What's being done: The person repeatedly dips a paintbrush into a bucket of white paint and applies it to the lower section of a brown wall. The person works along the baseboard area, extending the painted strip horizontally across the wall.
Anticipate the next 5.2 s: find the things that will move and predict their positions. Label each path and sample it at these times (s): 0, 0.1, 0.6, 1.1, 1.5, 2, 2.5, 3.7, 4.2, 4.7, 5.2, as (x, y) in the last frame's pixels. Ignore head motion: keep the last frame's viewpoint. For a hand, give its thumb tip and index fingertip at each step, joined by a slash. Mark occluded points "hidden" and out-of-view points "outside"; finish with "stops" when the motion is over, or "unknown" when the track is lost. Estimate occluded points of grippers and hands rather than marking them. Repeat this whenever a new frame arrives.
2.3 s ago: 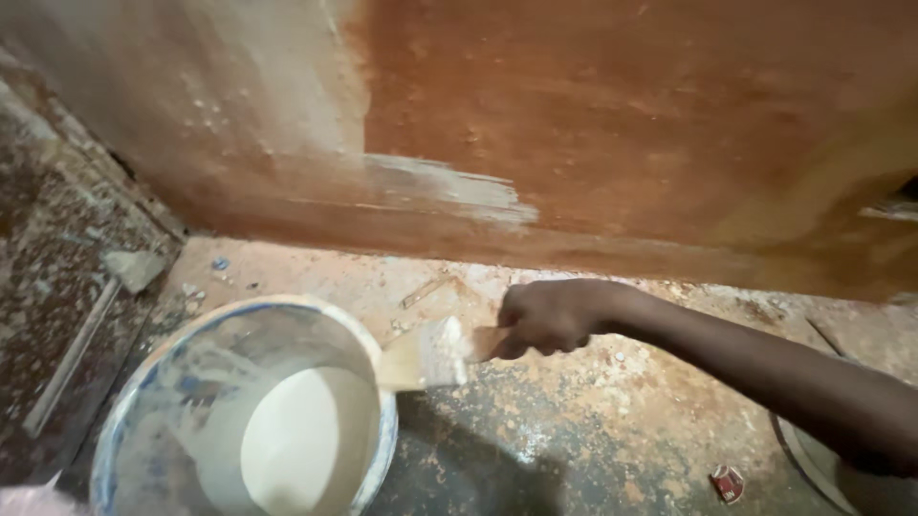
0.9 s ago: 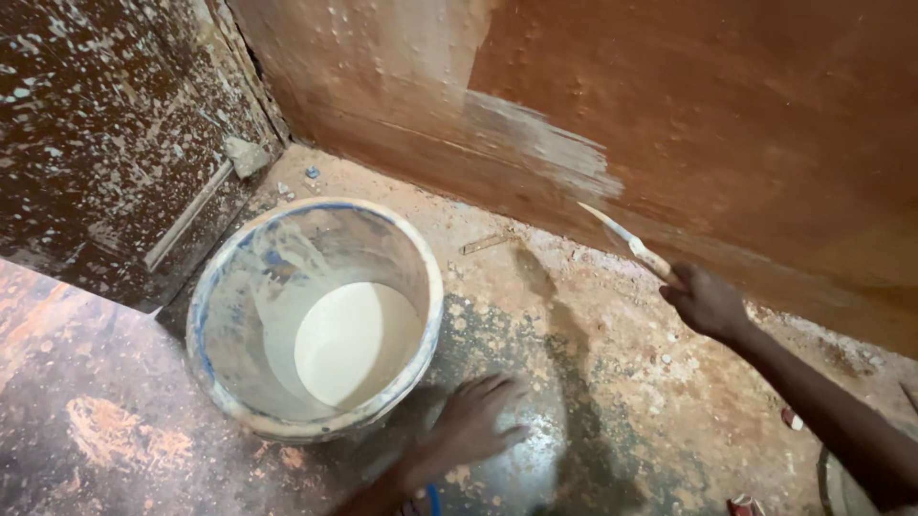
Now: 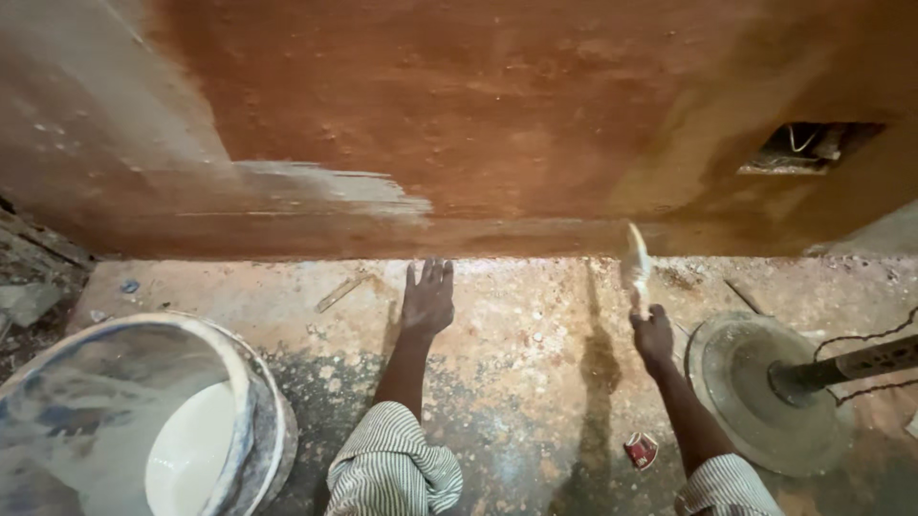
wooden-handled paintbrush: (638, 272) (660, 266) (522, 249) (558, 243) (711, 246) (507, 261) (690, 250) (602, 255) (442, 249) (477, 246) (558, 251)
left hand: (446, 299)/(447, 264) (449, 301)/(449, 265) (455, 296)/(456, 256) (457, 294)/(459, 248) (455, 293)/(456, 249) (455, 296)/(459, 248) (461, 296)/(462, 249) (394, 291)/(394, 248) (373, 295)/(370, 247) (366, 302)/(369, 257) (377, 301)/(381, 256)
right hand: (633, 308)/(639, 314) (646, 301)/(652, 308) (520, 291)/(535, 284) (564, 285)/(577, 275) (683, 283)/(702, 288) (524, 307)/(532, 298) (679, 289)/(695, 292) (583, 293)/(602, 294) (433, 297)/(458, 283) (476, 287)/(495, 275) (534, 279)/(566, 275)

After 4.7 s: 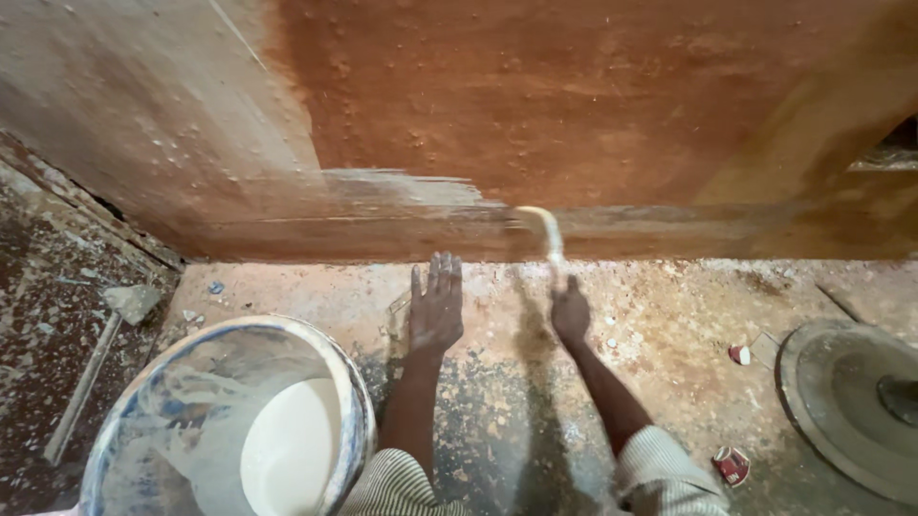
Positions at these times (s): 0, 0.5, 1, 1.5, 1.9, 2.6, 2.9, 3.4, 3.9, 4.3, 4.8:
wooden-handled paintbrush: (552, 245) (641, 249) (463, 261) (745, 280) (561, 275) (874, 267) (738, 236) (676, 253) (848, 258) (663, 260) (757, 265)
left hand: (451, 304)/(453, 260) (461, 304)/(466, 259) (455, 302)/(455, 258) (501, 305)/(506, 264) (526, 304)/(532, 262) (578, 308)/(589, 266) (582, 312)/(588, 269) (582, 312)/(585, 266) (576, 311)/(578, 265) (575, 311)/(578, 265) (559, 312)/(561, 265)
right hand: (553, 287)/(571, 275) (616, 278)/(650, 273) (479, 308)/(489, 293) (715, 307)/(734, 315) (565, 316)/(586, 302) (826, 299)/(852, 303) (719, 278)/(747, 271) (690, 294)/(698, 284) (811, 293)/(831, 296) (666, 305)/(677, 299) (746, 302)/(765, 296)

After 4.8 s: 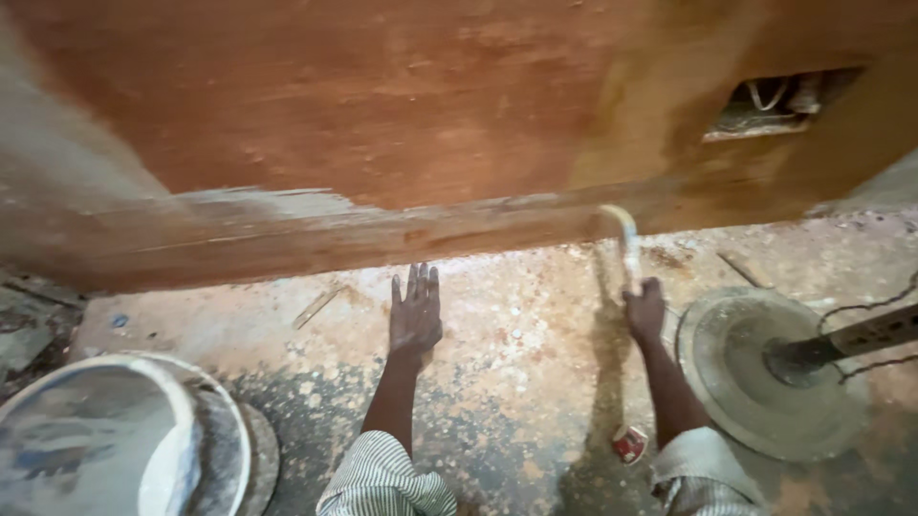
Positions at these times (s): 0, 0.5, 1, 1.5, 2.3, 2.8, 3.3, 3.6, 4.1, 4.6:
wooden-handled paintbrush: (630, 248) (502, 247) (383, 255) (538, 263) (394, 259) (507, 262) (344, 271) (476, 249) (374, 258) (428, 251)
left hand: (434, 315)/(431, 268) (349, 317)/(345, 275) (329, 324)/(322, 285) (341, 326)/(342, 282) (314, 340)/(311, 297) (325, 329)/(319, 284) (298, 340)/(292, 297) (313, 327)/(309, 285) (319, 322)/(306, 283) (308, 330)/(304, 286)
right hand: (622, 286)/(640, 278) (480, 279)/(517, 267) (385, 300)/(405, 289) (513, 292)/(532, 298) (395, 299)/(409, 289) (481, 297)/(504, 294) (354, 315)/(371, 307) (469, 293)/(487, 287) (365, 301)/(392, 288) (428, 289)/(451, 270)

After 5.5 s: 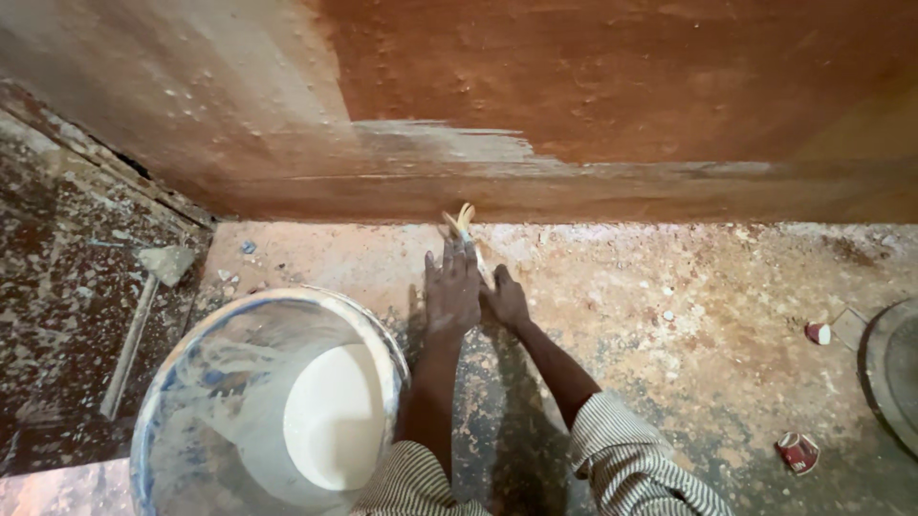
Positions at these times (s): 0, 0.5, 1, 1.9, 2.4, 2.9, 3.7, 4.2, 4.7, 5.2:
wooden-handled paintbrush: (468, 241) (695, 249) (510, 228) (755, 242) (500, 290) (842, 217) (604, 238) (913, 246) (599, 243) (829, 226)
left hand: (476, 283)/(468, 244) (495, 285)/(496, 240) (456, 275)/(450, 232) (482, 276)/(486, 224) (492, 274)/(493, 224) (556, 268)/(561, 221) (596, 286)/(602, 240) (620, 290)/(625, 235) (586, 286)/(592, 243) (616, 285)/(618, 232)
right hand: (483, 286)/(496, 279) (669, 283)/(690, 289) (492, 264)/(525, 252) (711, 264)/(739, 273) (515, 300)/(517, 282) (830, 268)/(859, 263) (626, 274)/(633, 262) (865, 287)/(888, 293) (608, 281)/(627, 261) (812, 270)/(841, 266)

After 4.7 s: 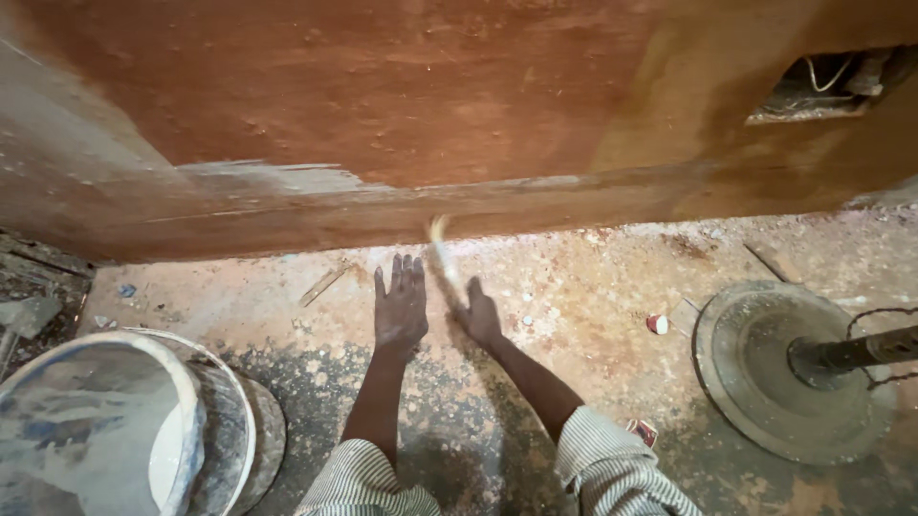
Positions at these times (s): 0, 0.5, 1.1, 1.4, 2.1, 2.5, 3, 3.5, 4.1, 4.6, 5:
wooden-handled paintbrush: (446, 261) (629, 232) (518, 228) (488, 237) (543, 224) (368, 255) (631, 254) (384, 259) (581, 253) (449, 255) (540, 238)
left hand: (413, 305)/(416, 263) (440, 301)/(437, 252) (426, 299)/(429, 251) (426, 298)/(427, 252) (397, 289)/(401, 243) (365, 301)/(365, 251) (386, 293)/(387, 249) (358, 306)/(349, 262) (350, 304)/(348, 260) (372, 304)/(374, 258) (435, 312)/(430, 267)
right hand: (454, 296)/(476, 275) (621, 272)/(642, 266) (512, 272)/(542, 250) (499, 276)/(516, 258) (524, 257)/(560, 243) (397, 299)/(410, 284) (606, 285)/(631, 289) (392, 299)/(410, 286) (557, 281)/(583, 282) (441, 297)/(473, 281) (551, 275)/(568, 270)

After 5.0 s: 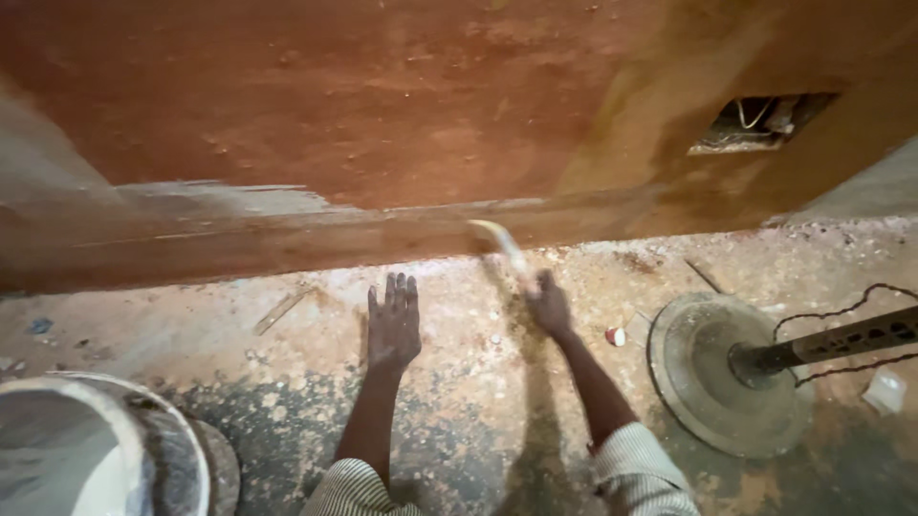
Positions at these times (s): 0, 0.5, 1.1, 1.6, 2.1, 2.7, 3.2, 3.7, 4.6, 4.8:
wooden-handled paintbrush: (511, 251) (641, 258) (566, 245) (598, 236) (423, 269) (666, 272) (510, 315) (349, 358) outside outside
left hand: (413, 327)/(408, 281) (422, 317)/(425, 276) (429, 322)/(432, 275) (408, 315)/(413, 269) (389, 307)/(393, 262) (415, 297)/(421, 253) (452, 279)/(462, 225) outside outside outside
right hand: (522, 286)/(537, 282) (623, 282)/(645, 283) (564, 284)/(581, 270) (574, 266)/(610, 255) (447, 311)/(458, 294) (637, 295)/(666, 297) (438, 363)/(452, 334) (394, 394)/(392, 372) (132, 417)/(52, 428) outside

